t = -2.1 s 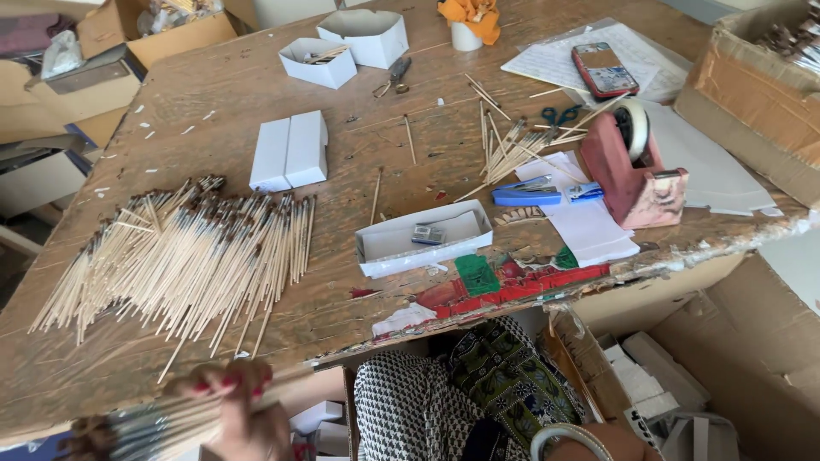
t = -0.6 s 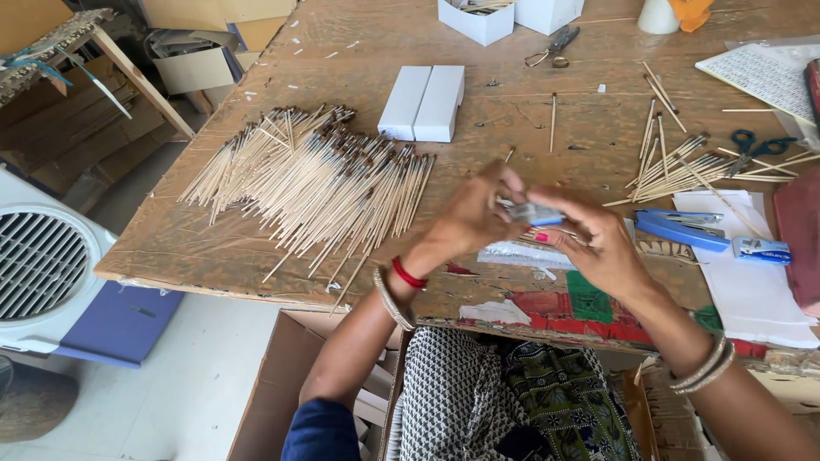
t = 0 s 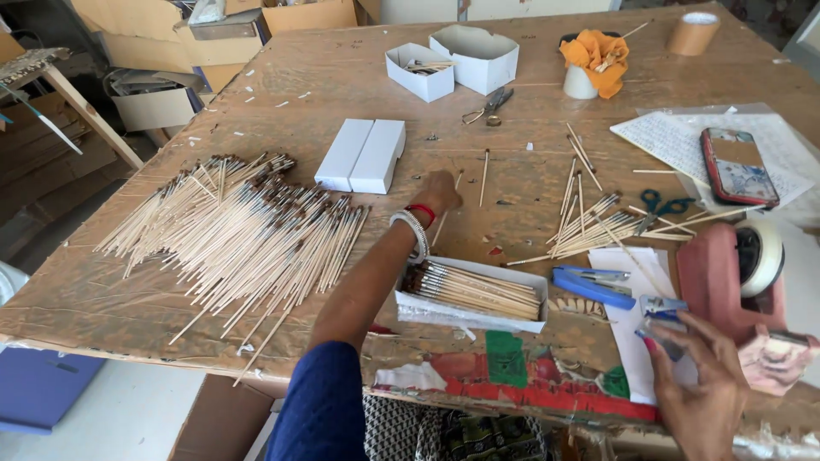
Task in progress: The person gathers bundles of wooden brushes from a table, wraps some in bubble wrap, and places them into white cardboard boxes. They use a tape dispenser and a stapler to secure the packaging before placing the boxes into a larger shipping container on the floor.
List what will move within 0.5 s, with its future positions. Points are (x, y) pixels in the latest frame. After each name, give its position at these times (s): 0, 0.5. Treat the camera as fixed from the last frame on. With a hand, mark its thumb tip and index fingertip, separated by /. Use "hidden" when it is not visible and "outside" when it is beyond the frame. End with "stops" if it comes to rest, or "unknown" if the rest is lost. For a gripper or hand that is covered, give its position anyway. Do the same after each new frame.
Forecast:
single wooden brush: (447, 209) (541, 170)
left hand: (454, 197)/(447, 195) (528, 181)/(515, 185)

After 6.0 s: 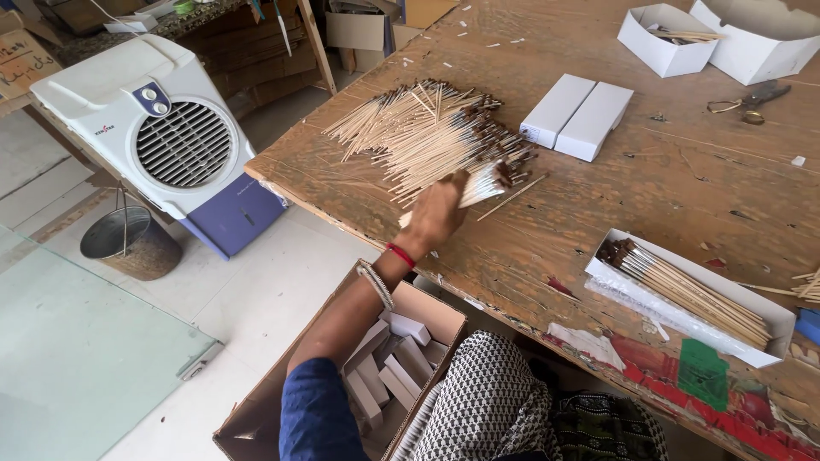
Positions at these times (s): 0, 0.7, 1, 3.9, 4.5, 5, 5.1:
fanned bundle of wooden brushes: (471, 190) (506, 187) (508, 188) hidden outside outside outside
left hand: (450, 201)/(458, 177) (504, 196)/(505, 179) (503, 191)/(504, 186) outside outside outside outside

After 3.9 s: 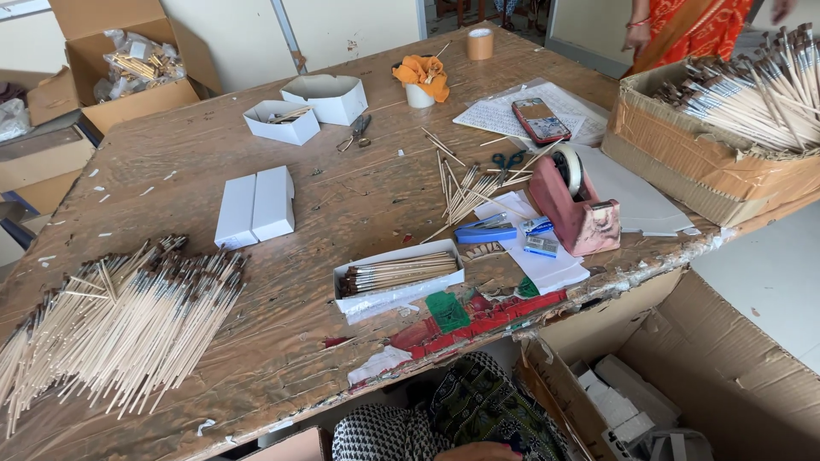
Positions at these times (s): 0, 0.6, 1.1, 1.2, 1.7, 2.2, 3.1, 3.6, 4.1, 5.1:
fanned bundle of wooden brushes: hidden outside outside outside outside outside (500, 460) (492, 460) stops
bunch of wooden brushes: hidden hidden hidden hidden (425, 457) outside outside outside outside outside
left hand: (494, 440)/(502, 420) outside outside outside (447, 456)/outside (436, 448)/outside (417, 440)/(434, 453) (436, 445)/(441, 452) (418, 439)/(432, 445) (424, 438)/(437, 449)

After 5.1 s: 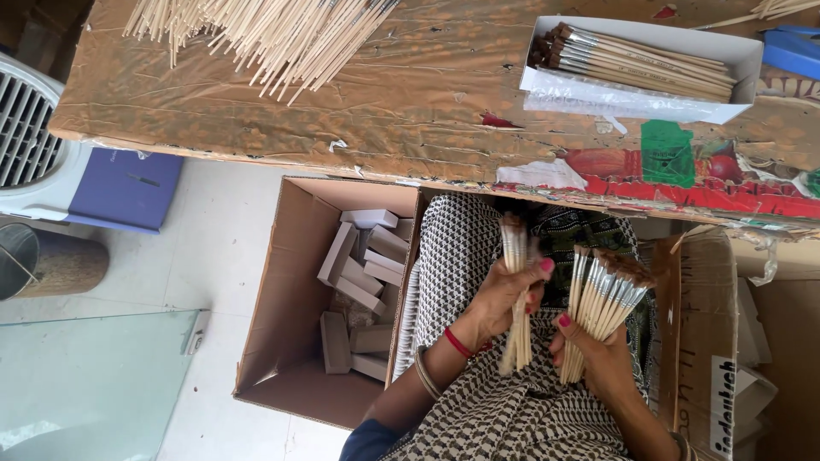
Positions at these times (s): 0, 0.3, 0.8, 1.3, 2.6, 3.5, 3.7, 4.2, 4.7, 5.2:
bunch of wooden brushes: (516, 292) (525, 279) (513, 287) (522, 291) (530, 288) (535, 298) stops
left hand: (544, 259)/(551, 274) (549, 268)/(550, 272) (543, 260)/(533, 263) (552, 267)/(546, 255) (558, 276)/(550, 272) (574, 287)/(572, 274) (571, 288)/(567, 286) (577, 289)/(571, 284) (563, 275)/(552, 268) (559, 273)/(528, 255)
right hand: (565, 320)/(560, 320) (568, 322)/(562, 307) (572, 319)/(578, 318) (571, 322)/(563, 314) (571, 323)/(558, 313) (581, 316)/(566, 316) (578, 318)/(559, 324) (578, 321)/(558, 320) (581, 322)/(560, 322) (581, 325)/(566, 335)

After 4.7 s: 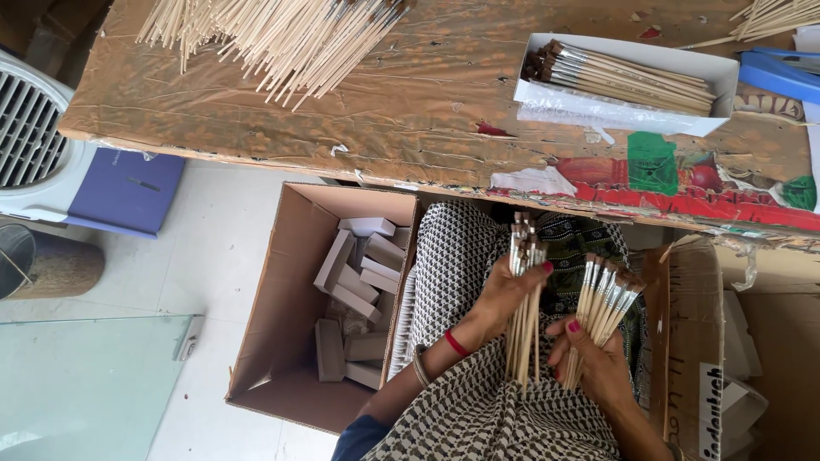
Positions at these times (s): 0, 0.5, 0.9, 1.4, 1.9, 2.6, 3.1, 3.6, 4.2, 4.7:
fanned bundle of wooden brushes: (600, 314) (599, 319) (606, 317) (595, 302) (588, 307) (590, 308) (599, 311) (604, 312) (607, 302) (636, 302)
bunch of wooden brushes: (525, 298) (526, 299) (538, 304) (507, 290) (516, 284) (528, 288) (525, 287) (523, 289) (529, 288) (518, 293)
left hand: (557, 278)/(547, 271) (553, 276)/(523, 258) (569, 292)/(558, 284) (537, 280)/(531, 272) (542, 274)/(521, 256) (554, 280)/(537, 261) (550, 278)/(537, 254) (563, 281)/(550, 266) (561, 281)/(514, 257) (545, 280)/(534, 267)
right hand: (575, 324)/(555, 324) (575, 326)/(560, 337) (570, 331)/(555, 330) (570, 327)/(552, 321) (569, 328)/(548, 334) (572, 327)/(551, 342) (578, 323)/(553, 346) (585, 317)/(561, 328) (559, 316)/(559, 325) (577, 321)/(587, 329)

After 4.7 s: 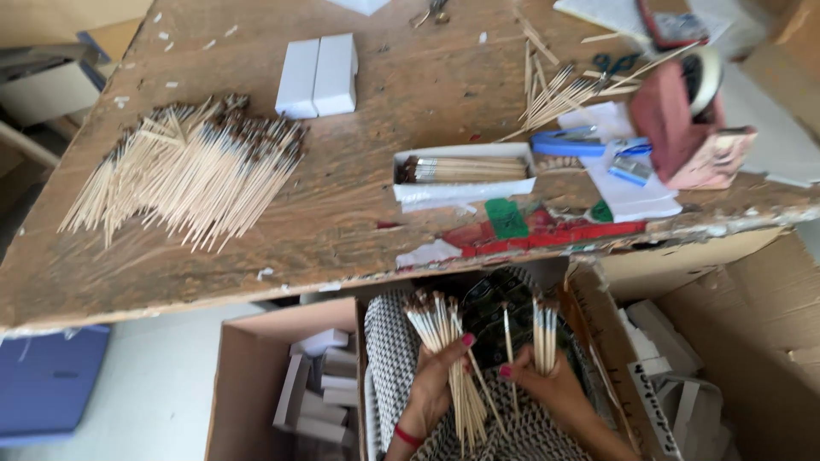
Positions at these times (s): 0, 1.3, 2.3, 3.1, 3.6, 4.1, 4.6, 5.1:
fanned bundle of wooden brushes: (545, 339) (499, 298) (500, 360) (501, 314) (391, 179) (312, 197) stops
bunch of wooden brushes: (451, 362) (435, 369) (444, 371) (436, 406) (261, 275) (260, 258) (277, 237) (285, 240)
left hand: (468, 343)/(458, 335) (446, 344)/(428, 339) (452, 349)/(437, 344) (457, 403)/(452, 382) (292, 257)/(273, 248) (306, 257)/(290, 248) (329, 251)/(318, 241) (336, 246)/(323, 235)
right hand: (508, 372)/(518, 377) (514, 314)/(508, 330) (489, 372)/(482, 398) (495, 331)/(483, 348) (367, 188)/(360, 193) (286, 173)/(285, 173) (566, 233)/(554, 232) (604, 432)/(610, 438)

